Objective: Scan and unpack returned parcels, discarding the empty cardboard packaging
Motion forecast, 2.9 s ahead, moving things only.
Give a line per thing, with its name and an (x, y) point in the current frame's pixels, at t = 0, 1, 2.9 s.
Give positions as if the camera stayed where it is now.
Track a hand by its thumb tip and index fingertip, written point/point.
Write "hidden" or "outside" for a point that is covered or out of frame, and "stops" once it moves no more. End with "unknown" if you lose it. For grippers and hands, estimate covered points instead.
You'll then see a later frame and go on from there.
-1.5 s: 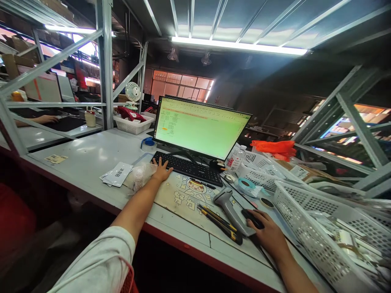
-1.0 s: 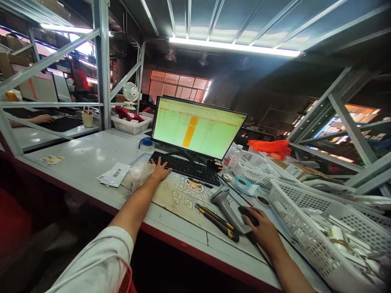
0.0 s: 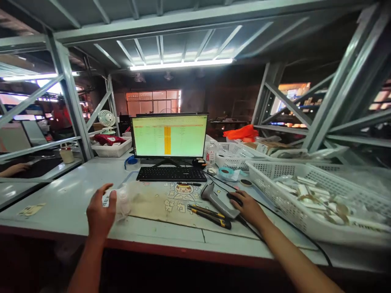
white printed label packet: (108, 198) (154, 210) (335, 167)
gray barcode scanner: (217, 200) (211, 195) (217, 200)
black computer mouse: (235, 199) (242, 204) (242, 204)
left hand: (114, 193)/(113, 186) (147, 208)/(146, 209) (131, 197)/(109, 184)
right hand: (231, 200)/(228, 195) (209, 206)/(214, 198) (289, 165)/(298, 173)

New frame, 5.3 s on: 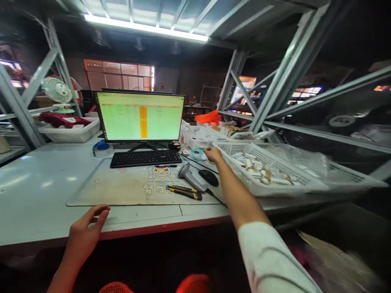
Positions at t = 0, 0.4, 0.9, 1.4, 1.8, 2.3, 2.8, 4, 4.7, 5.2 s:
left hand: (108, 210)/(106, 208) (100, 202)/(100, 201) (101, 204)/(100, 203) (121, 186)/(120, 187) (168, 164)/(166, 159) (176, 164)/(173, 162) (136, 160)/(133, 158) (163, 159)/(158, 153) stops

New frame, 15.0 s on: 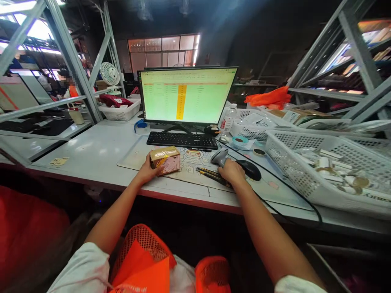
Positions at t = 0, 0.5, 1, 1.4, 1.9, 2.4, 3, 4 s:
gray barcode scanner: (222, 160) (191, 179) (212, 155) (221, 158) (224, 163) stops
yellow and black utility knife: (212, 176) (212, 176) (212, 176) (212, 176) (212, 176) (211, 173) (182, 172) (178, 170)
small taped cardboard box: (165, 160) (165, 162) (166, 162) (166, 162) (167, 161) (152, 154) (157, 158) (157, 158)
left hand: (163, 167)/(152, 151) (164, 173)/(156, 155) (165, 174)/(156, 155) (166, 174)/(157, 156) (166, 171)/(157, 156) (156, 161)/(142, 145) (162, 166)/(161, 145) (163, 164)/(161, 146)
right hand: (221, 167)/(226, 164) (196, 190)/(193, 186) (211, 165)/(214, 162) (215, 151)/(220, 145) (197, 146)/(200, 146) (195, 165)/(196, 159) (176, 161)/(170, 162) (175, 164)/(172, 157)

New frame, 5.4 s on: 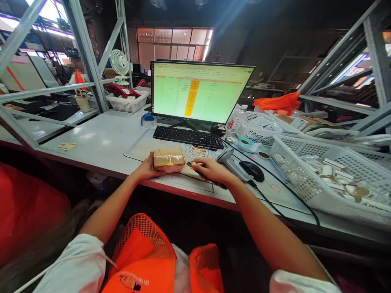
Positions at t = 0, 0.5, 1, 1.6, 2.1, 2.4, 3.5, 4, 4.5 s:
yellow and black utility knife: (200, 171) (177, 144) (217, 158) (223, 169) (229, 180) stops
right hand: (192, 164)/(193, 170) (162, 154)/(160, 155) (207, 160)/(206, 164) (179, 155)/(176, 149) (173, 140)/(179, 148) (172, 141)/(179, 150) (199, 161)/(193, 161) (187, 175)/(192, 162) (178, 177)/(186, 162)

